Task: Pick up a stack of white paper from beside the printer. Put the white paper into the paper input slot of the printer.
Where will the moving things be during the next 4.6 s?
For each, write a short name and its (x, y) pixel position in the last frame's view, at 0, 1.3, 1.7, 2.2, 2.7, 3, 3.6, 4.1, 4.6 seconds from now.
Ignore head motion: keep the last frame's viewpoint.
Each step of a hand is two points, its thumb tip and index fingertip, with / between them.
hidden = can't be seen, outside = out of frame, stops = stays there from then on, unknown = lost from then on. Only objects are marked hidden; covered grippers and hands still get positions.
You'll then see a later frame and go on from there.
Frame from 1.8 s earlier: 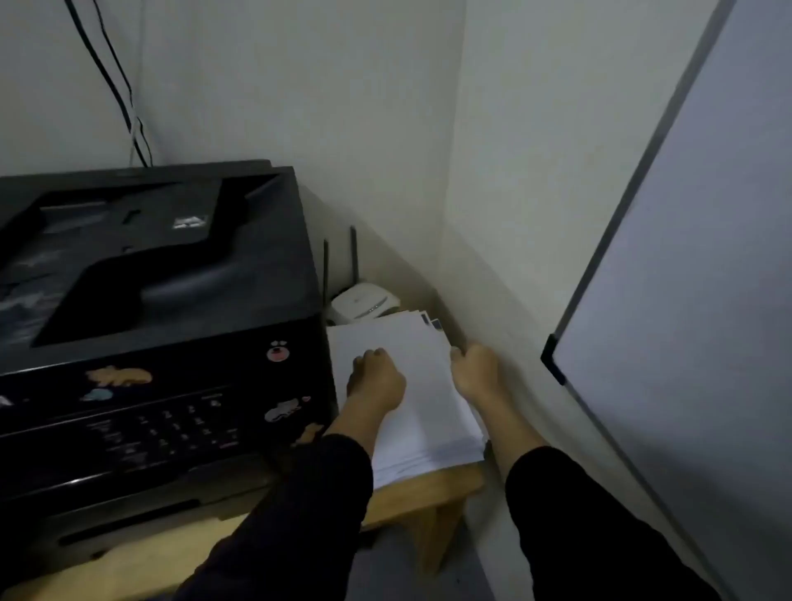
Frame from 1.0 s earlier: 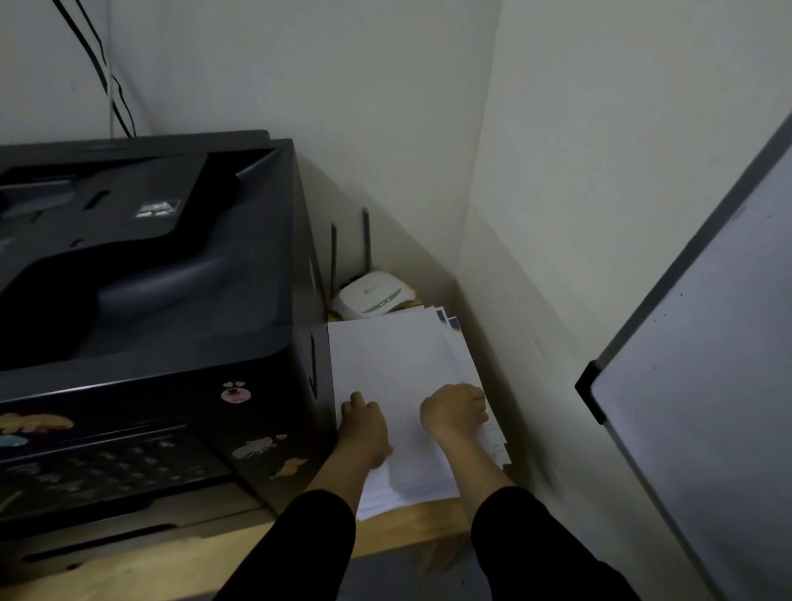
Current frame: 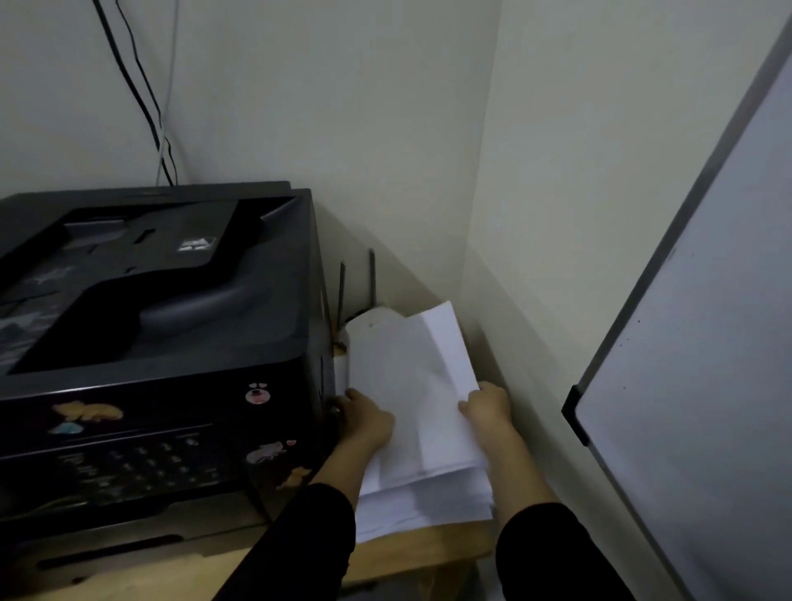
stack of white paper: (411, 397) outside outside outside outside outside outside outside outside
left hand: (382, 416)/(340, 390) outside outside outside outside outside outside outside outside
right hand: (467, 401)/(467, 398) (121, 210)/(111, 213) outside outside outside outside outside outside/(4, 267) outside

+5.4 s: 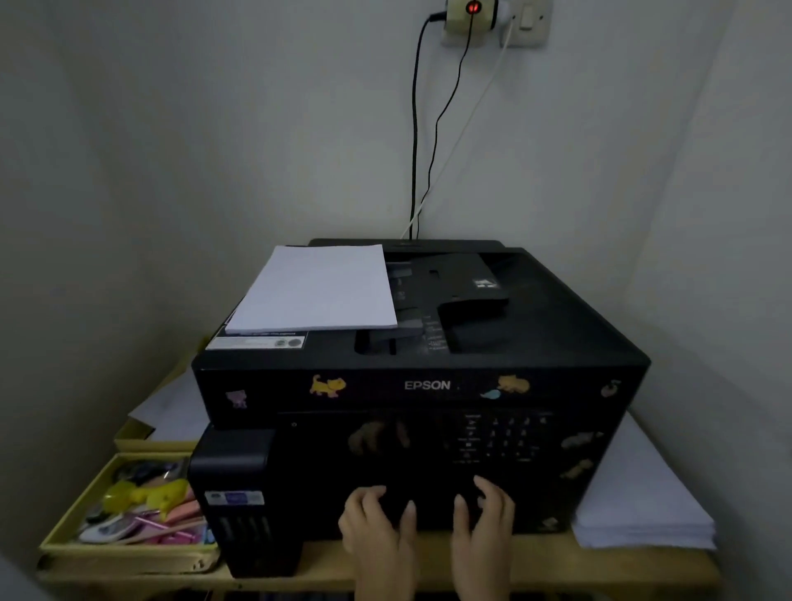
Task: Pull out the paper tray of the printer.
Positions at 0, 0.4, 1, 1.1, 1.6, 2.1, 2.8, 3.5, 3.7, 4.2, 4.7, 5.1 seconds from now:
black printer paper tray: (423, 514) (420, 519) (417, 516) (418, 515) (420, 513) (414, 514) (411, 523) (413, 560) (414, 567) (419, 579) stops
left hand: (409, 493)/(386, 484) (391, 475)/(382, 507) (402, 480)/(403, 491) (402, 480)/(404, 492) (396, 480)/(391, 528) (415, 513)/(381, 485) (423, 585)/(392, 600) outside outside outside outside (420, 411)/(383, 401)
right hand: (462, 491)/(474, 475) (453, 485)/(448, 516) (445, 486)/(443, 493) (444, 486)/(444, 496) (453, 490)/(453, 528) (436, 503)/(457, 489) (466, 595)/(463, 587) outside outside outside outside (463, 396)/(473, 381)

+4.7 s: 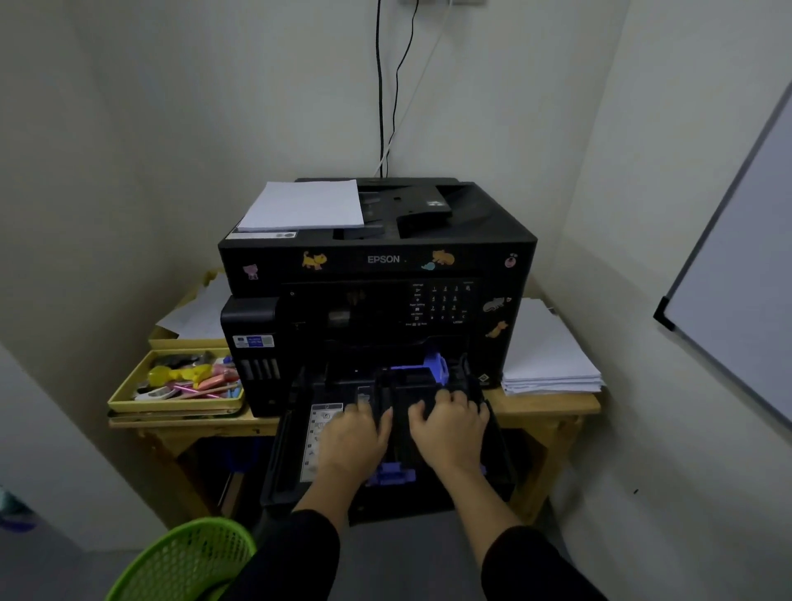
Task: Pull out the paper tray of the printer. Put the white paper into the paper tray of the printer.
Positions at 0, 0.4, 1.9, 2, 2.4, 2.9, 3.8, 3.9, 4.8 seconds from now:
stack of white paper: (306, 204) (306, 204) hidden (317, 167) (307, 121) (305, 122) (371, 174) (382, 195) (393, 399)
left hand: (391, 407)/(367, 410) (374, 261)/(352, 264) unknown
right hand: (419, 411)/(435, 417) (403, 254)/(412, 250) unknown

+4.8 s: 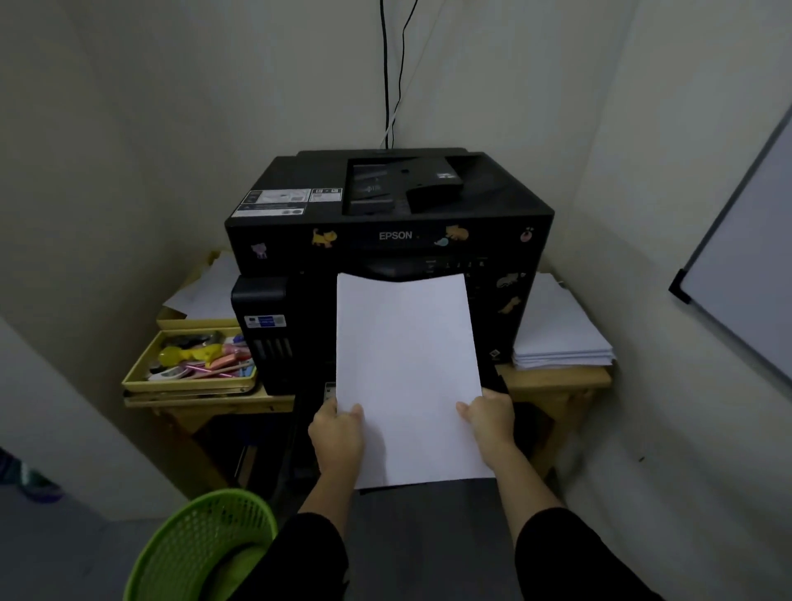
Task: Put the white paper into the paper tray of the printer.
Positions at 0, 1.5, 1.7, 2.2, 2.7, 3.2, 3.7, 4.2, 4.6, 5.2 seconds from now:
stack of white paper: (408, 378) (404, 402) (402, 394) (402, 388) (402, 387) (402, 387) (398, 386) (394, 383) (395, 355) (396, 343)
black printer paper tray: (402, 419) (402, 419) (402, 419) (402, 419) (402, 419) (402, 419) (402, 419) (405, 413) (403, 388) (402, 380)
left hand: (352, 408)/(353, 402) (344, 412)/(342, 418) (347, 406)/(345, 414) (351, 394)/(346, 409) (354, 393)/(348, 401) (358, 387)/(331, 377) (412, 507)/(396, 403) (379, 458)/(389, 402) (378, 405)/(387, 360) (386, 357)/(337, 337)
right hand: (467, 411)/(459, 407) (464, 410)/(459, 415) (457, 402)/(458, 404) (455, 394)/(453, 399) (457, 385)/(456, 385) (440, 379)/(455, 374) (421, 507)/(417, 401) (437, 461)/(412, 397) (428, 409)/(409, 358) (422, 360)/(449, 323)

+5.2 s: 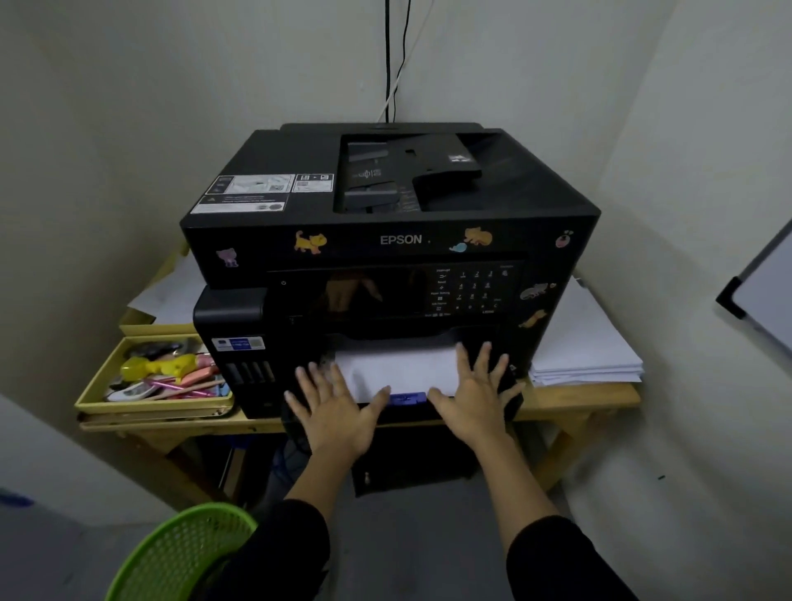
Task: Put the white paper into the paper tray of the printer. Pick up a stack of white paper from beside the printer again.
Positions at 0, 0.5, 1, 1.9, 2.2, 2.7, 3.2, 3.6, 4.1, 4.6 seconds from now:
stack of white paper: (398, 366) (398, 369) (398, 351) (400, 348) (400, 348) (400, 348) hidden hidden hidden hidden
black printer paper tray: (402, 390) (403, 391) (400, 368) (401, 366) (401, 366) (401, 366) (402, 366) (401, 365) (395, 368) (395, 368)
left hand: (387, 385)/(328, 357) (371, 361)/(303, 435) (334, 300)/(338, 338) (332, 295)/(333, 357) (330, 307)/(322, 371) (333, 304)/(324, 369) (327, 298)/(336, 330) (326, 293)/(334, 326) (437, 351)/(395, 360) (605, 334)/(593, 356)
right hand: (430, 386)/(462, 340) (443, 361)/(517, 401) (458, 303)/(498, 369) (456, 292)/(493, 363) (466, 313)/(498, 364) (467, 311)/(498, 361) (473, 304)/(490, 344) (475, 303)/(490, 346) (494, 354)/(531, 370) (629, 347)/(636, 348)

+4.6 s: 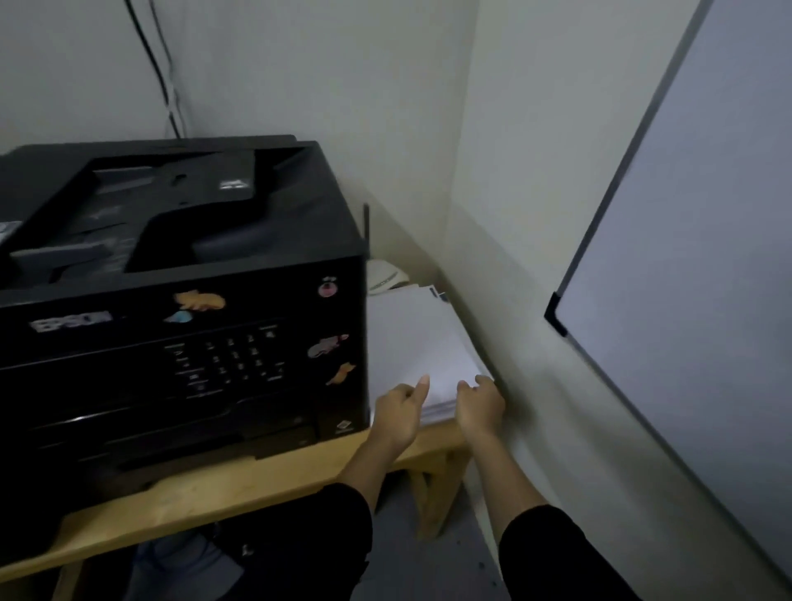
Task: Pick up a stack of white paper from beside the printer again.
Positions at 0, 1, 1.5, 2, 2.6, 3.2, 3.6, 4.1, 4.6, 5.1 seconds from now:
stack of white paper: (418, 347) (416, 345) (411, 340) (428, 304) (398, 188) (115, 156) outside outside outside outside
left hand: (426, 378)/(424, 399) (430, 390)/(402, 376) (425, 392)/(399, 379) (403, 322)/(375, 307) (339, 155)/(309, 133) (14, 160)/(3, 160) outside outside outside outside
right hand: (463, 382)/(476, 378) (443, 370)/(468, 365) (459, 352)/(458, 356) (469, 343)/(470, 350) (430, 231)/(434, 234) (182, 174)/(195, 174) (40, 134)/(43, 119) outside outside/(13, 70) outside/(45, 94)

